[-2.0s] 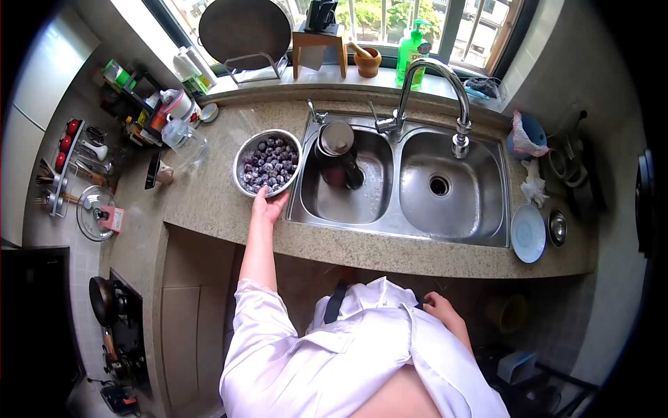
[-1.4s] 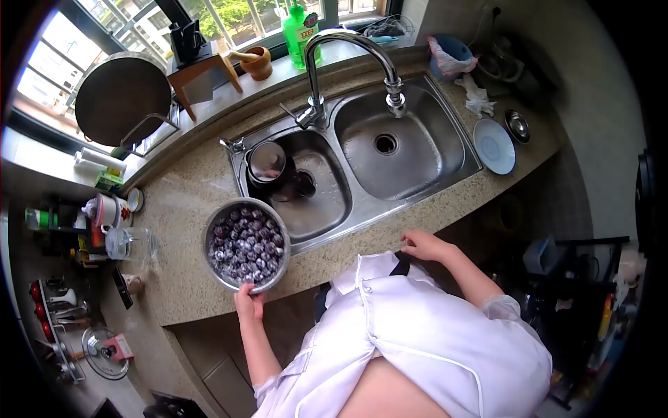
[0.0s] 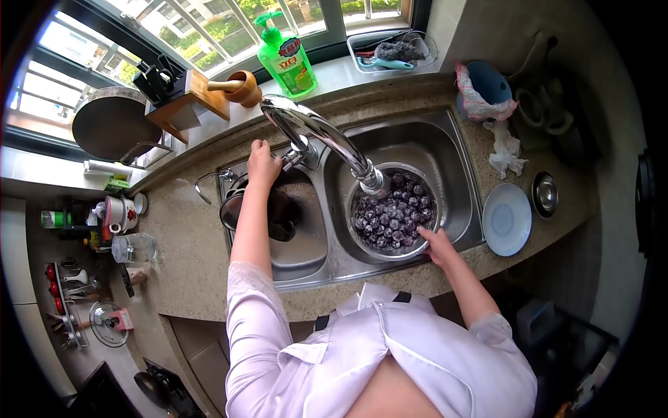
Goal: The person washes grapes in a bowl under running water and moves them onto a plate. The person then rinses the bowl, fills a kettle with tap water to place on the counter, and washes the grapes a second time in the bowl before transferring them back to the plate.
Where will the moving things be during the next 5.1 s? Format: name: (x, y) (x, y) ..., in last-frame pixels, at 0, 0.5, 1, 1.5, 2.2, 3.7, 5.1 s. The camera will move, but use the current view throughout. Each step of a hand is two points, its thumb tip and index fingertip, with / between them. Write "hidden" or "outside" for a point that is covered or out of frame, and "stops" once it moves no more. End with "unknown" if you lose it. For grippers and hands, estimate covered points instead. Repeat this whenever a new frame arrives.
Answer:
round metal bowl: (394, 211) (376, 203) (398, 204) (386, 210) stops
dark purple grapes: (392, 212) (374, 207) (398, 206) (386, 212) stops
curved chrome faucet spout with spray head: (318, 127) (318, 127) (318, 127) (318, 127) (319, 144) (290, 149) (288, 152)
left hand: (276, 157)/(266, 142) (280, 183)/(266, 163) (285, 194)/(271, 170) (301, 209)/(285, 179) (390, 192)/(373, 176) (379, 197)/(362, 182) (378, 201)/(361, 183)
right hand: (419, 230)/(418, 222) (401, 220)/(399, 214) (421, 224)/(420, 213) (410, 221)/(406, 211) (404, 212)/(408, 195) (384, 213)/(384, 192) (383, 225)/(379, 209)

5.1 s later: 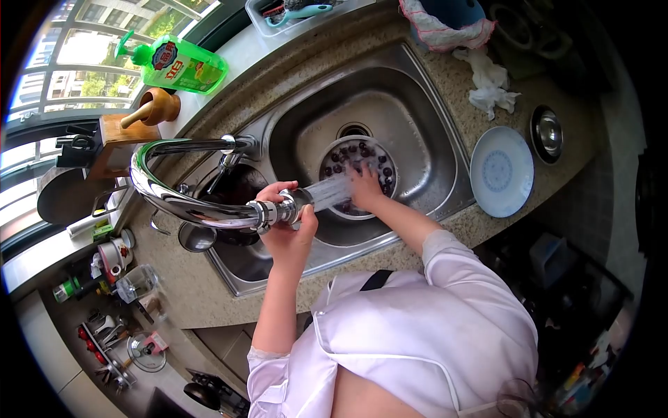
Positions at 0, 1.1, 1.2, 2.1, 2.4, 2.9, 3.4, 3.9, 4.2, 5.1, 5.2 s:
curved chrome faucet spout with spray head: (177, 205) (177, 203) (177, 205) (176, 204) (175, 203) (177, 201) (177, 205) (153, 209) stops
left hand: (312, 208)/(281, 197) (313, 205)/(283, 196) (313, 206)/(282, 197) (312, 205)/(283, 197) (313, 203)/(283, 196) (313, 203)/(282, 195) (312, 203)/(282, 193) (287, 217)/(249, 192) (206, 187)/(210, 179) (325, 181)/(337, 177) (328, 182)/(337, 181)
right hand: (356, 196)/(347, 178) (360, 183)/(353, 156) (355, 190)/(352, 161) (358, 188)/(352, 184) (362, 178)/(354, 162) (349, 200)/(343, 181) (360, 186)/(355, 183) (361, 181)/(354, 167) (360, 181)/(360, 155) (329, 198)/(328, 180) (343, 183)/(343, 165)

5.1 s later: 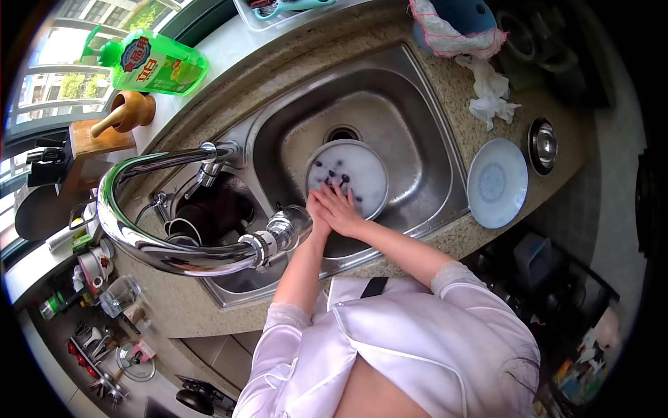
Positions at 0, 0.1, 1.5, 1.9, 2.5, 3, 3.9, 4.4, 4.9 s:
left hand: (312, 187)/(325, 182) (317, 190)/(324, 188) (322, 191)/(322, 190) (324, 176)/(334, 176) (323, 190)/(331, 184) (325, 191)/(334, 190) (328, 183)/(346, 179) (327, 196)/(326, 194) (325, 173)/(334, 176)
right hand: (319, 208)/(317, 188) (333, 192)/(332, 172) (348, 173)/(350, 156) (331, 166)/(345, 165) (328, 191)/(331, 181) (355, 168)/(357, 159) (330, 187)/(336, 171) (358, 167)/(362, 157) (351, 160)/(357, 167)

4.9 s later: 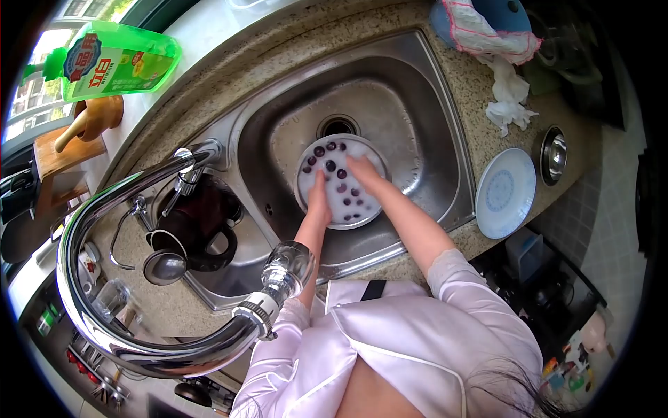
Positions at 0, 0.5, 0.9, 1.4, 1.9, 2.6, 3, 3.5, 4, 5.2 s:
dark purple grapes: (336, 176) (332, 188) (342, 196) (331, 178) (325, 180) (339, 176) (334, 173) (323, 189) (325, 190) (330, 187)
left hand: (318, 170)/(328, 171) (318, 177)/(332, 179) (338, 193)/(345, 182) (305, 173)/(318, 170) (306, 169)/(323, 167) (325, 196)/(313, 184) (316, 178)/(329, 176) (312, 181)/(326, 179) (320, 194)/(325, 186) (325, 186)/(348, 182)
right hand: (347, 154)/(353, 160) (330, 191)/(339, 176) (337, 167)/(339, 162) (323, 146)/(338, 154) (319, 184)/(322, 169) (357, 166)/(359, 155) (348, 160)/(356, 164) (320, 202)/(328, 191) (353, 175)/(354, 157) (339, 183)/(338, 170)

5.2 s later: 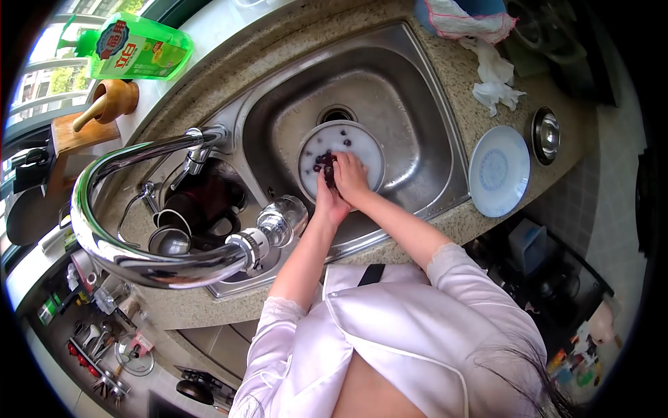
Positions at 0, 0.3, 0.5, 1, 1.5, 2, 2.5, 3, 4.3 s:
dark purple grapes: (329, 170) (337, 175) (331, 174) (325, 163) (333, 186) (338, 161) (335, 175) (328, 172) (322, 163)
left hand: (323, 168)/(346, 165) (324, 179)/(317, 174) (313, 175)/(311, 180) (311, 149)/(326, 155) (329, 172)/(336, 168) (325, 179)/(314, 179) (321, 158)/(333, 158) (312, 164)/(325, 160) (302, 154)/(314, 152)
right hand: (337, 166)/(336, 154) (351, 160)/(346, 148) (345, 145)/(346, 134) (327, 157)/(336, 153) (333, 165)/(333, 157) (349, 154)/(349, 144) (332, 157)/(338, 152) (319, 179)/(321, 168) (306, 195)/(309, 185)

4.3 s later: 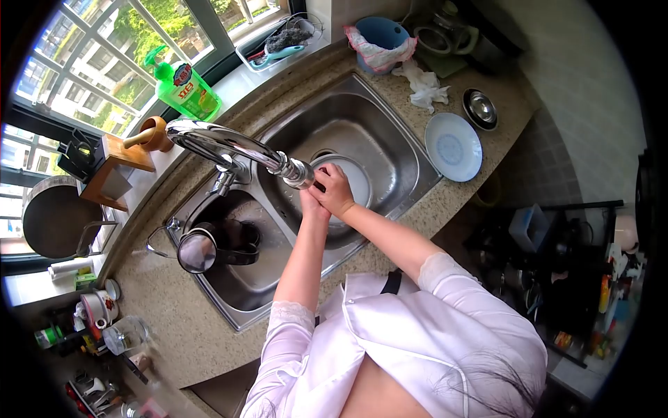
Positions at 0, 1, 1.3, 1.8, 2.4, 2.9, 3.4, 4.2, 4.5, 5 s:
dark purple grapes: (319, 185) (441, 145) (449, 147) stops
left hand: (303, 177)/(312, 172) (447, 125)/(450, 124) (455, 122)/(452, 120) (382, 161)/(383, 160) (319, 189)/(306, 193) (310, 184)/(319, 188) (318, 191)/(320, 185) (313, 193)/(321, 189) (314, 191)/(322, 187) (308, 194)/(317, 189)
right hand: (311, 186)/(312, 178) (460, 130)/(462, 124) (477, 126)/(468, 130) (423, 151)/(423, 152) (329, 170)/(329, 164) (317, 187)/(320, 182) (323, 188)/(317, 182) (316, 188)/(319, 185) (317, 192)/(321, 189) (321, 187)/(323, 185)

